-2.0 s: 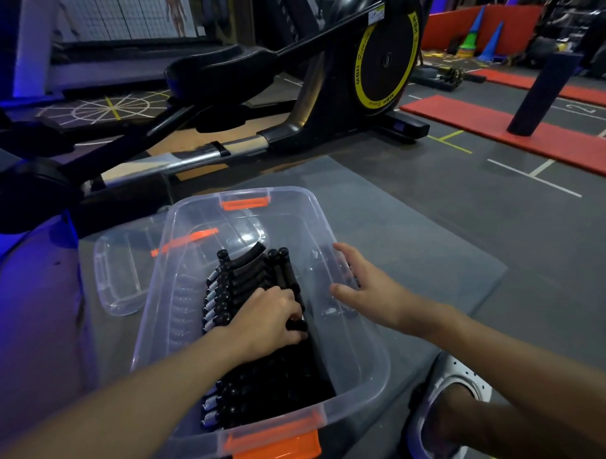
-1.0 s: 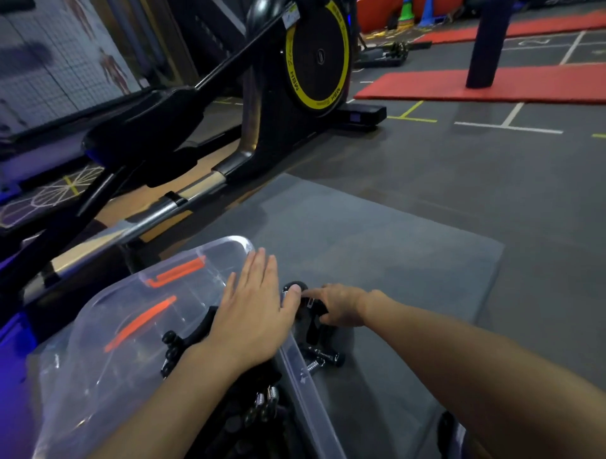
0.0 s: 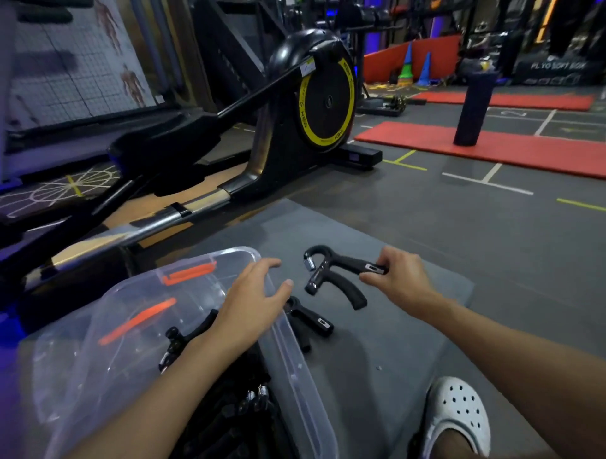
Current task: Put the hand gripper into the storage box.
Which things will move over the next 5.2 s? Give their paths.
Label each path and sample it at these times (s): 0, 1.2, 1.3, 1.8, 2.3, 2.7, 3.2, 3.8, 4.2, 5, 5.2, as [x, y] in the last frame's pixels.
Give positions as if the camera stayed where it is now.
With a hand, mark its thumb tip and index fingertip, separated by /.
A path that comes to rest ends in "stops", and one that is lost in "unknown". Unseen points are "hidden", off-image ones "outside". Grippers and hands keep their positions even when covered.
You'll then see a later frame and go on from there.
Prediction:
black hand gripper: [337, 272] [189, 348] [197, 348] [194, 363] stops
black hand gripper: [305, 322] [305, 322] [305, 322] [305, 322] [305, 322] [287, 305] [300, 314] [243, 240] [151, 339] [221, 458] [244, 406]
left hand: [290, 280]/[282, 262] [216, 321]/[209, 322] [220, 322]/[217, 322] [220, 294]/[226, 284] [276, 294]/[264, 266] [275, 293]/[266, 264] [276, 293]/[265, 264] [245, 238]/[234, 214] [188, 270]/[188, 262] [236, 423]/[229, 398] [196, 377]/[197, 375]
right hand: [360, 275]/[381, 273] [243, 302]/[251, 273] [243, 301]/[251, 272] [244, 298]/[251, 272] [330, 301]/[337, 296] [287, 336]/[304, 309] [308, 351]/[322, 313] [273, 254]/[301, 227] [214, 308]/[226, 301] [255, 352]/[266, 310] [254, 352]/[264, 311]

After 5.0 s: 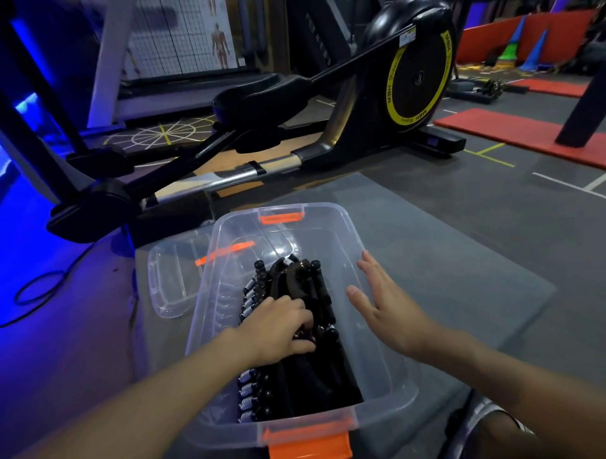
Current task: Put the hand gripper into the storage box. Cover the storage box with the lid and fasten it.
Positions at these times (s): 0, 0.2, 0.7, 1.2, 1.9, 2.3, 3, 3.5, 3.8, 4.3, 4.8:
clear plastic storage box with orange latches: [298, 326] [298, 326] [300, 319] [329, 298] [336, 291] stops
clear plastic lid with orange handle: [224, 262] [224, 262] [224, 262] [224, 262] [224, 262] [224, 262] [207, 253] [190, 235] [235, 221] [306, 248] [325, 262]
black hand gripper: [307, 362] [331, 328] [331, 328] [331, 328] [331, 328] [331, 328] [331, 328] [331, 328] [331, 328] hidden hidden
left hand: [316, 342]/[309, 323] [296, 295]/[294, 295] [234, 300]/[248, 309] [283, 271]/[290, 283] [234, 266]/[239, 252] [190, 313]/[184, 286] [186, 292]/[181, 289] [167, 253]/[161, 254] [240, 245]/[230, 253] [407, 307]/[391, 314] [318, 310]/[311, 285]
right hand: [348, 286]/[356, 257] [348, 286]/[355, 257] [359, 269]/[363, 248] [379, 264]/[387, 233] [286, 245]/[289, 234] [209, 251]/[224, 244] [208, 249]/[224, 251] [213, 206]/[220, 206] [287, 184]/[291, 171] [374, 241]/[379, 219] [402, 259]/[393, 242]

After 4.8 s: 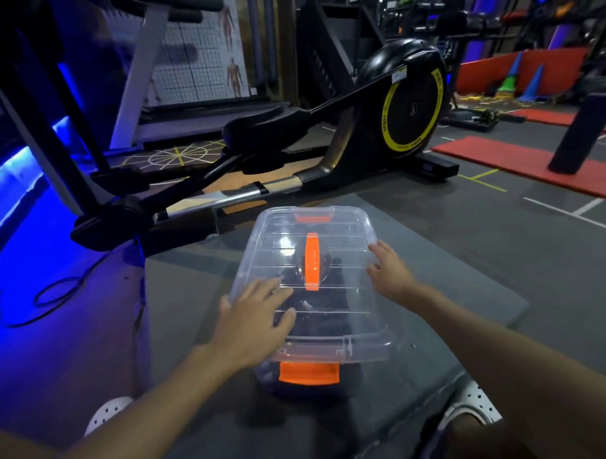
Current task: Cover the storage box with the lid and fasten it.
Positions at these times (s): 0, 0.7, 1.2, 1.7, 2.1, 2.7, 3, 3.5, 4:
clear plastic storage box with orange latches: [314, 308] [314, 305] [297, 298] [292, 293] [290, 291] [294, 293] [298, 293] [296, 291] [296, 288]
clear plastic lid with orange handle: [312, 272] [313, 272] [300, 265] stops
left hand: [293, 304]/[292, 286] [287, 307]/[288, 285] [249, 283]/[263, 271] [263, 289]/[254, 273] [273, 280]/[256, 270] [250, 264]/[249, 250] [245, 274]/[236, 261] [236, 275]/[227, 259] [213, 268]/[181, 268]
right hand: [373, 268]/[369, 253] [368, 265]/[372, 246] [349, 270]/[358, 252] [350, 229]/[358, 218] [333, 214]/[346, 210] [378, 251]/[404, 254] [371, 250]/[401, 251] [372, 265]/[409, 269] [278, 269]/[284, 249]

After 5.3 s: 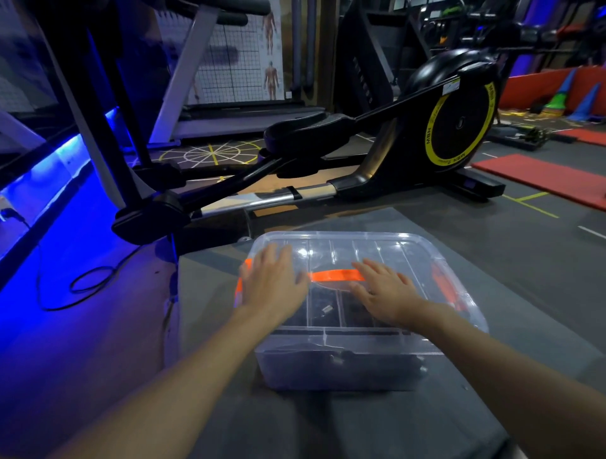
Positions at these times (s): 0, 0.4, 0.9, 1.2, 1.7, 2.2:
left hand: [301, 268]/[289, 245] [427, 298]/[411, 269] [429, 305]/[414, 272] [428, 306]/[414, 273] [338, 295]/[323, 267] [335, 303]/[327, 269]
right hand: [351, 281]/[352, 259] [437, 281]/[455, 289] [443, 280]/[444, 287] [445, 279]/[447, 288] [417, 284]/[423, 268] [408, 299]/[417, 276]

